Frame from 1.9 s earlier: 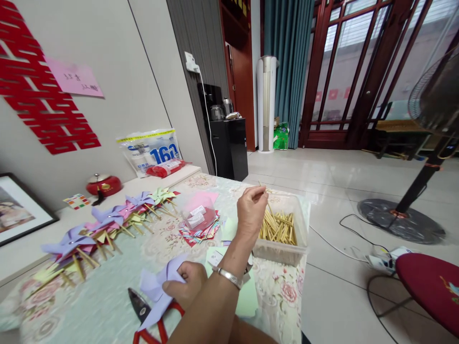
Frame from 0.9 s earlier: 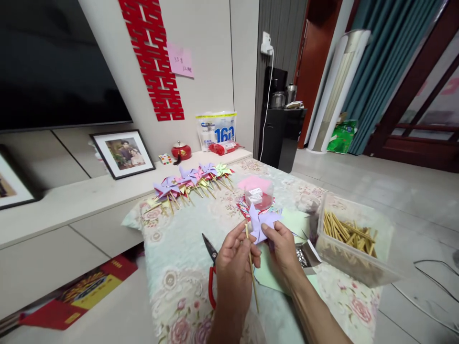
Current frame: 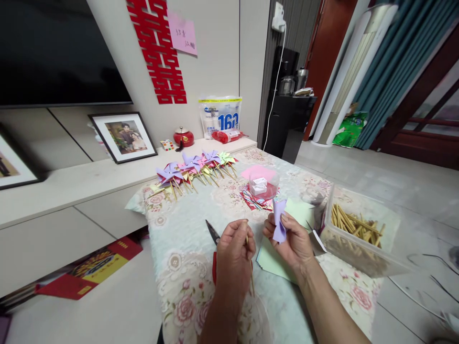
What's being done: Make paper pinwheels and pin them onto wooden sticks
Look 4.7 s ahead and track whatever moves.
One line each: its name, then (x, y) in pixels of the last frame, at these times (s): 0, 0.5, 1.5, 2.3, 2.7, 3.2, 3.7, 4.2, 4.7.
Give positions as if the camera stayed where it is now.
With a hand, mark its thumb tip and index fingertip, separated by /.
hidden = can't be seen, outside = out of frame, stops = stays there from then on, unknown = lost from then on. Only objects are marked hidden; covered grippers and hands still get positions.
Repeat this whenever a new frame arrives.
purple paper pinwheel: (279, 220) (276, 234) (270, 245) (296, 219) (268, 234) (266, 238) (270, 237) (274, 243) (275, 243)
wooden stick: (250, 263) (249, 248) (235, 232) (251, 228) (250, 226) (254, 225) (263, 228) (269, 228) hidden
left hand: (249, 223)/(247, 225) (248, 227)/(238, 214) (228, 225)/(210, 209) (258, 231)/(256, 215) (256, 230)/(251, 215) (259, 236)/(256, 219) (262, 240)/(263, 224) (264, 243)/(268, 227) (263, 243)/(268, 226)
right hand: (279, 219)/(280, 218) (277, 230)/(275, 233) (273, 239)/(266, 240) (297, 220)/(296, 219) (271, 232)/(267, 228) (271, 232)/(265, 234) (276, 230)/(270, 232) (281, 234)/(274, 232) (282, 234)/(274, 233)

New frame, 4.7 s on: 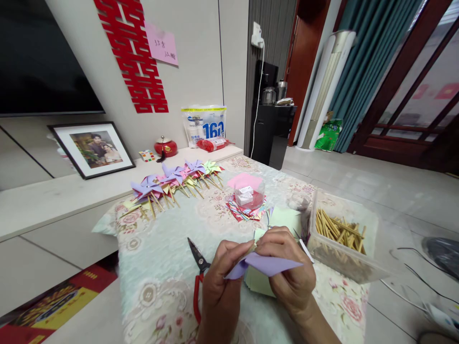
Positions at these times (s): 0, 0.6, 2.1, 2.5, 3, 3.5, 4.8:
purple paper pinwheel: (258, 264) (259, 264) (257, 263) (260, 265) (264, 263) (249, 246) (233, 248)
left hand: (246, 264)/(251, 244) (244, 264)/(252, 246) (229, 273)/(247, 249) (231, 274)/(248, 252) (233, 274)/(252, 253) (259, 268)/(253, 257) (239, 249)/(236, 253)
right hand: (266, 252)/(256, 254) (265, 252)/(257, 256) (259, 253)/(251, 253) (264, 252)/(256, 254) (266, 252)/(259, 254) (250, 247)/(255, 249) (247, 244)/(239, 238)

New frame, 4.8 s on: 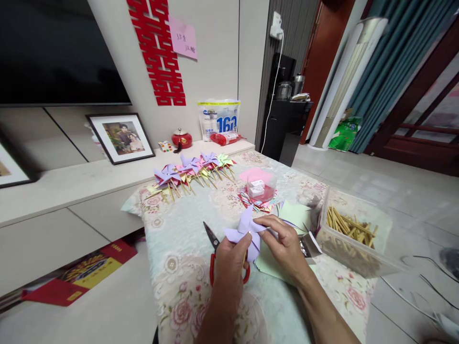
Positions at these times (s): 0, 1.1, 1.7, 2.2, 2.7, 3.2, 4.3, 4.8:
purple paper pinwheel: (247, 231) (242, 228) (243, 228) (244, 228) (242, 228) (224, 223) (233, 216) (235, 208)
wooden stick: hidden (242, 264) (244, 266) (245, 268) (245, 270) (238, 254) (246, 246) (252, 227)
left hand: (253, 232)/(249, 237) (245, 228)/(244, 229) (248, 230)/(245, 228) (247, 230)/(244, 228) (245, 228)/(244, 229) (229, 223)/(228, 222) (236, 227)/(232, 227) (220, 227)/(219, 220)
right hand: (260, 229)/(253, 223) (252, 232)/(247, 233) (252, 235)/(247, 234) (252, 236)/(248, 234) (252, 233)/(249, 236) (235, 269)/(242, 269) (244, 262)/(250, 265) (256, 235)/(256, 245)

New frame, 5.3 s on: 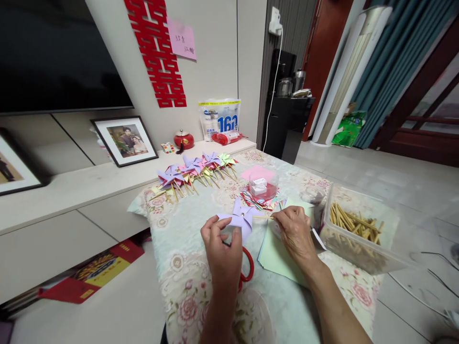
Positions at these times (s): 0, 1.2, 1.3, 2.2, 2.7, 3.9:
purple paper pinwheel: (242, 217) (244, 222) (244, 222) (248, 200) (227, 212) (218, 200)
wooden stick: (265, 216) (267, 222) (267, 222) (269, 212) (247, 225) (237, 224)
left hand: (235, 227)/(232, 221) (239, 233)/(241, 232) (239, 233)/(242, 232) unknown
right hand: (276, 219)/(270, 219) (278, 223)/(271, 226) (278, 223)/(271, 226) (278, 217)/(272, 218) (256, 232)/(247, 231) (246, 239)/(248, 247)

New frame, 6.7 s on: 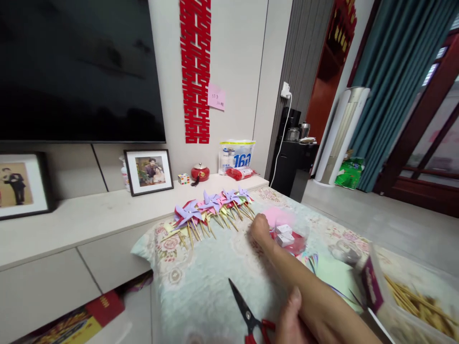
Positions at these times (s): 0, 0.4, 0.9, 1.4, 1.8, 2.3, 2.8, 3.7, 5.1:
light green paper square: (336, 273) (336, 273) (336, 273) (336, 273) (336, 273) (336, 273) (337, 272) (337, 259) (302, 296)
right hand: (248, 222)/(252, 218) (221, 326)/(208, 309) outside outside outside outside outside outside (314, 295)/(306, 289)

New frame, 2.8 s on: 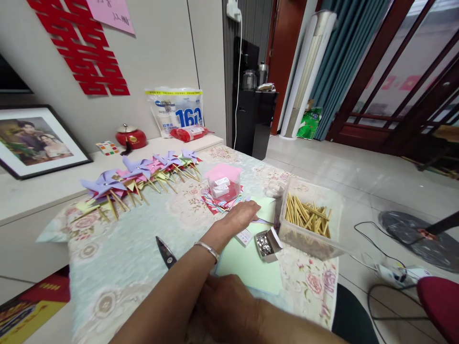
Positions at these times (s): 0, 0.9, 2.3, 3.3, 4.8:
light green paper square: (265, 208) (264, 199) (211, 237) (217, 235) (219, 235)
left hand: (257, 218)/(259, 216) (250, 204)/(259, 202) (204, 234)/(208, 235) (214, 236)/(211, 230) (211, 239)/(204, 223)
right hand: (200, 311)/(195, 302) (197, 313)/(194, 302) (214, 235)/(211, 231) (218, 232)/(223, 237) (224, 227)/(225, 238)

